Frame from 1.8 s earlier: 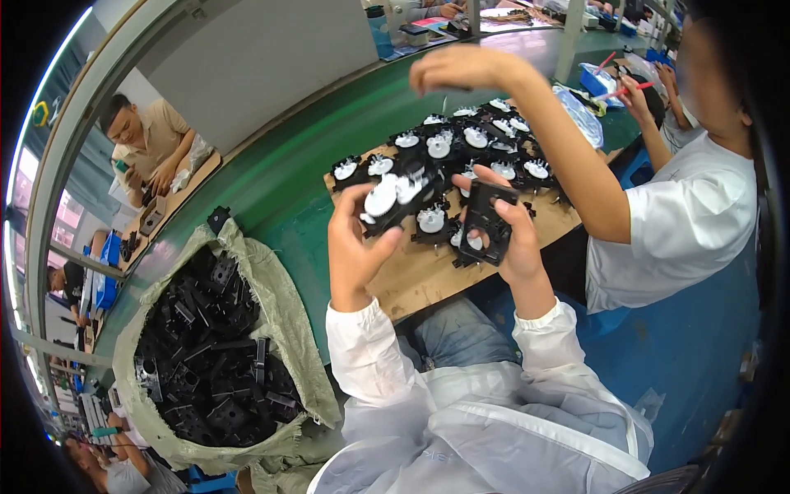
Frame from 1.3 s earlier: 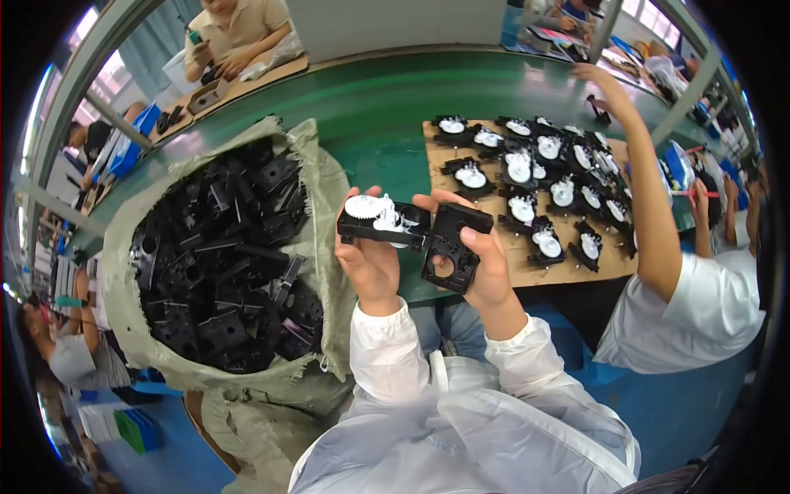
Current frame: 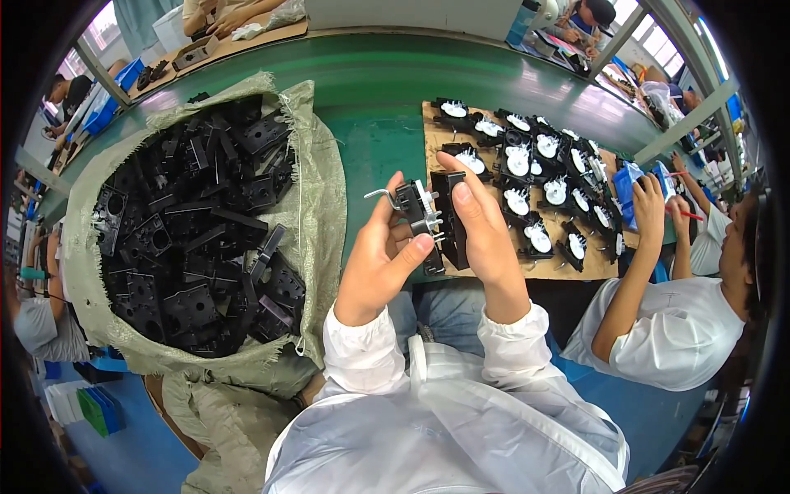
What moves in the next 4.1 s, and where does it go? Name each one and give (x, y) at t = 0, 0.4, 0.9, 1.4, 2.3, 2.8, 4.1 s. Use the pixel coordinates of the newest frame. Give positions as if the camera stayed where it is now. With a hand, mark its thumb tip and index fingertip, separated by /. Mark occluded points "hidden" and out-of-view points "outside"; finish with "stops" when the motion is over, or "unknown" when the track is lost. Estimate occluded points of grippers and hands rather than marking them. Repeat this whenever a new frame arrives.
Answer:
black plastic cover: (451, 220) (451, 219) (449, 221) (399, 188) (299, 105) (258, 74) (258, 74)
black housing with white gears: (420, 222) (423, 221) (433, 219) (385, 196) (296, 112) (258, 80) (258, 80)
left hand: (428, 241)/(403, 180) (431, 240)/(407, 184) (449, 248)/(424, 193) (431, 219)/(413, 177) (383, 203)/(367, 176) (360, 205)/(356, 188) (379, 208)/(356, 177)
right hand: (454, 186)/(441, 161) (454, 187)/(440, 163) (455, 194)/(437, 176) (418, 175)/(412, 145) (300, 89)/(253, 59) (240, 134)/(207, 155) (347, 137)/(367, 115)

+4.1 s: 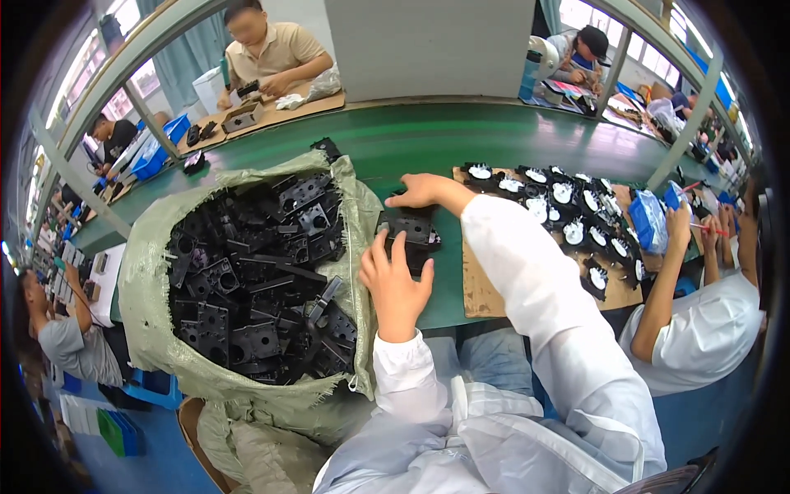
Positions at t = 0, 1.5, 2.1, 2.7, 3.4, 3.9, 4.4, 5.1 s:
black plastic cover: (409, 230) (589, 266) (585, 272) (508, 344) (508, 344) (486, 313) (475, 289) (487, 263)
black housing with white gears: hidden (533, 208) (544, 208) (482, 287) (500, 269) (448, 261) (424, 259) (461, 268)
left hand: (423, 264)/(402, 237) (531, 229)/(502, 218) (520, 245)/(504, 209) (447, 334)/(451, 288) (473, 328)/(450, 247) (445, 298)/(385, 232) (415, 287)/(366, 235) (458, 279)/(409, 237)
right hand: (391, 203)/(406, 183) (607, 289)/(606, 240) (600, 280)/(601, 241) (504, 308)/(482, 267) (498, 315)/(496, 246) (505, 295)/(515, 242) (481, 295)/(486, 264) (502, 248)/(477, 222)

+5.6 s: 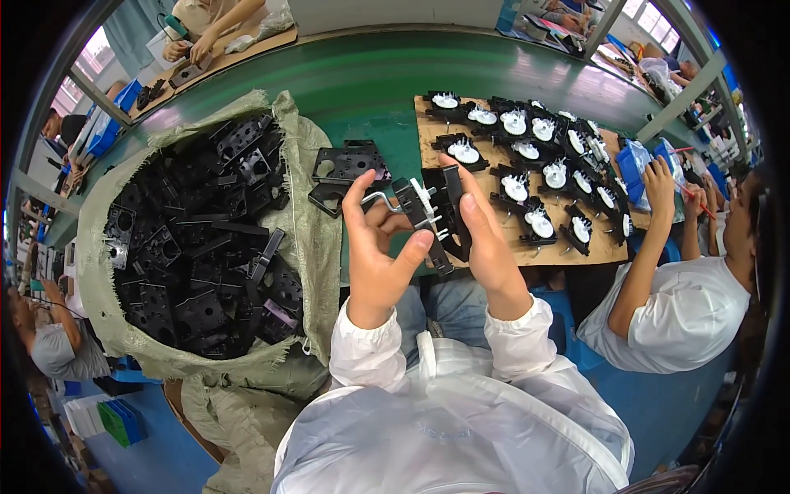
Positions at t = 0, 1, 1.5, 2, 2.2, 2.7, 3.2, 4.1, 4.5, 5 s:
black plastic cover: (449, 212) (447, 208) (466, 223) (374, 59) (365, 78) (319, 76) (319, 76) (319, 76) hidden hidden
black housing with white gears: (422, 222) (421, 207) (450, 224) (366, 61) (361, 82) (317, 81) (317, 81) (317, 81) hidden hidden
black plastic cover: (344, 163) (344, 163) (344, 163) (344, 163) (344, 163) (344, 163) (352, 150) (607, 207) (591, 210) (530, 196)
black housing with white gears: (513, 122) (513, 122) (513, 122) (513, 122) (513, 122) (513, 122) (513, 122) (498, 120) (472, 139) (457, 210)
left hand: (428, 234)/(371, 177) (456, 245)/(408, 180) (470, 247)/(456, 214) (373, 184)/(344, 161) (342, 201)/(319, 183) (342, 198)/(323, 179) (369, 185)/(357, 167) (521, 132)/(495, 106) (488, 161)/(456, 116) (441, 239)/(411, 164)
right hand: (467, 193)/(441, 160) (460, 203)/(452, 156) (493, 180)/(463, 166) (376, 25)/(371, 39) (362, 52)/(365, 62) (343, 118)/(345, 95) (357, 168)/(355, 133) (618, 224)/(604, 184) (597, 218)/(576, 176) (506, 232)/(521, 152)

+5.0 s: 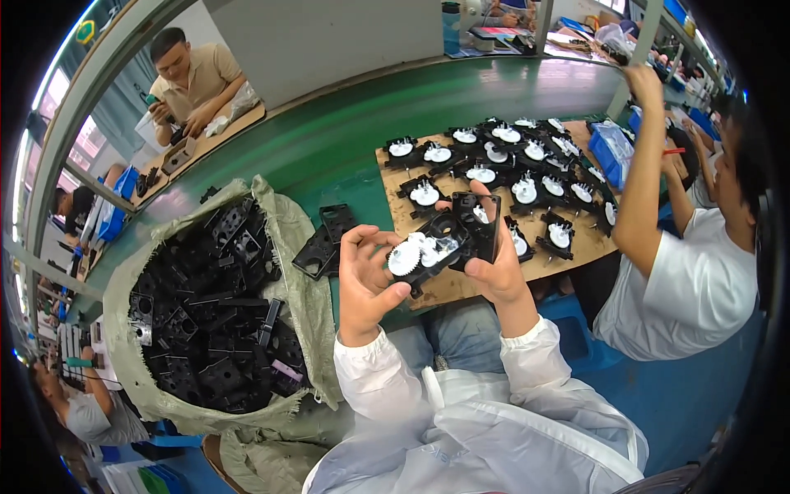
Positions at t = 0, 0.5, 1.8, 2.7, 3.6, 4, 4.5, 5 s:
black plastic cover: (476, 228) (429, 247) (359, 260) (352, 270) (337, 255) (231, 252) (155, 250) (155, 250)
black housing with white gears: (430, 252) (374, 250) (361, 275) (361, 274) (327, 257) (229, 254) (156, 251) (156, 251)
left hand: (407, 288)/(368, 225) (387, 278)/(335, 231) (389, 274)/(340, 242) (405, 276)/(359, 238) (426, 278)/(377, 242) (379, 271)/(329, 239) (378, 268)/(353, 234) (401, 268)/(383, 238)
right hand: (464, 268)/(469, 184) (431, 283)/(450, 199) (435, 266)/(424, 246) (422, 271)/(417, 257) (382, 199)/(374, 201) (309, 116)/(323, 120) (449, 120)/(464, 95) (498, 144)/(510, 117)

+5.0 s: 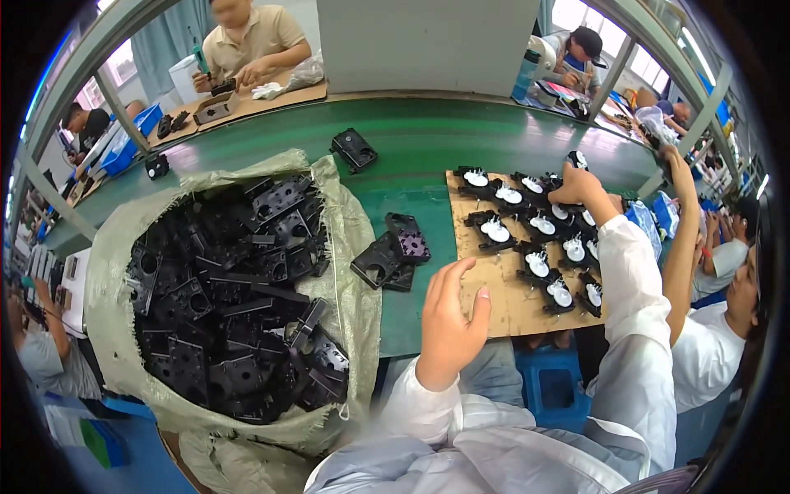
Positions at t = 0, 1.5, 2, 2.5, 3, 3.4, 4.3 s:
black plastic cover: (407, 237) (403, 226) (460, 242) (508, 251) (518, 252) (514, 280) (508, 285)
black housing with white gears: hidden (343, 291) (409, 277) (438, 290) (476, 316) (487, 307) (486, 303)
left hand: (481, 295)/(473, 261) (349, 311)/(335, 265) (409, 285)/(386, 251) (440, 296)/(403, 249) (488, 306)/(441, 269) (477, 299)/(485, 290) (479, 298)/(495, 290)
right hand: (557, 199)/(572, 178) (404, 231)/(417, 215) (476, 247)/(443, 211) (489, 289)/(512, 226) (548, 277)/(537, 241) (530, 317)/(519, 252) (518, 319)/(501, 263)

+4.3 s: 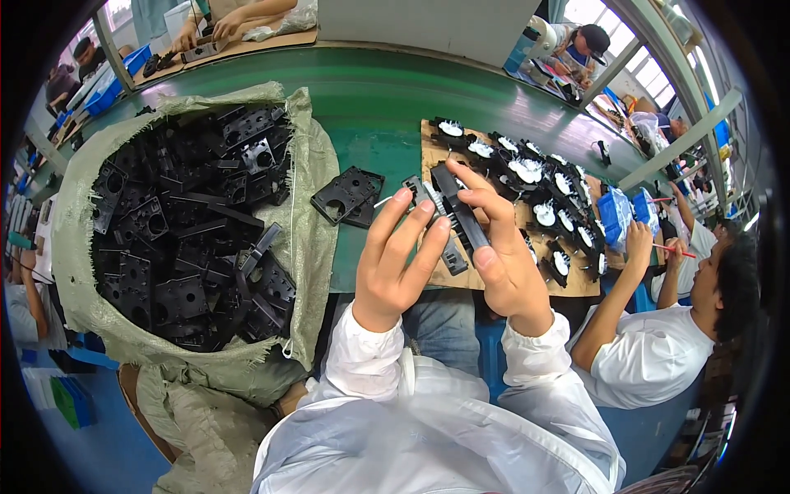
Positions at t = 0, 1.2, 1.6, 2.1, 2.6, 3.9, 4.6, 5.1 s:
black plastic cover: (460, 210) (451, 197) (487, 202) (446, 214) (418, 197) (450, 72) stops
black housing with white gears: (434, 225) (434, 210) (464, 204) (435, 209) (402, 193) (445, 69) stops
black plastic cover: (343, 195) (343, 195) (343, 195) (343, 195) (343, 195) (576, 245) (584, 267) (561, 231)
black housing with white gears: (526, 172) (526, 172) (526, 172) (526, 172) (526, 172) (526, 172) (515, 165) (525, 196)
left hand: (433, 235)/(448, 221) (431, 231)/(445, 206) (449, 246)/(461, 219) (453, 244)/(434, 204) (440, 236)/(413, 194) (501, 209)/(487, 211) (501, 181)/(486, 171) (501, 234)/(496, 213)
right hand: (471, 253)/(456, 193) (475, 225)/(458, 172) (496, 193)/(462, 167) (476, 201)/(469, 160) (468, 167)/(445, 152) (582, 255)/(563, 234) (580, 289)/(584, 247) (559, 242)/(550, 205)

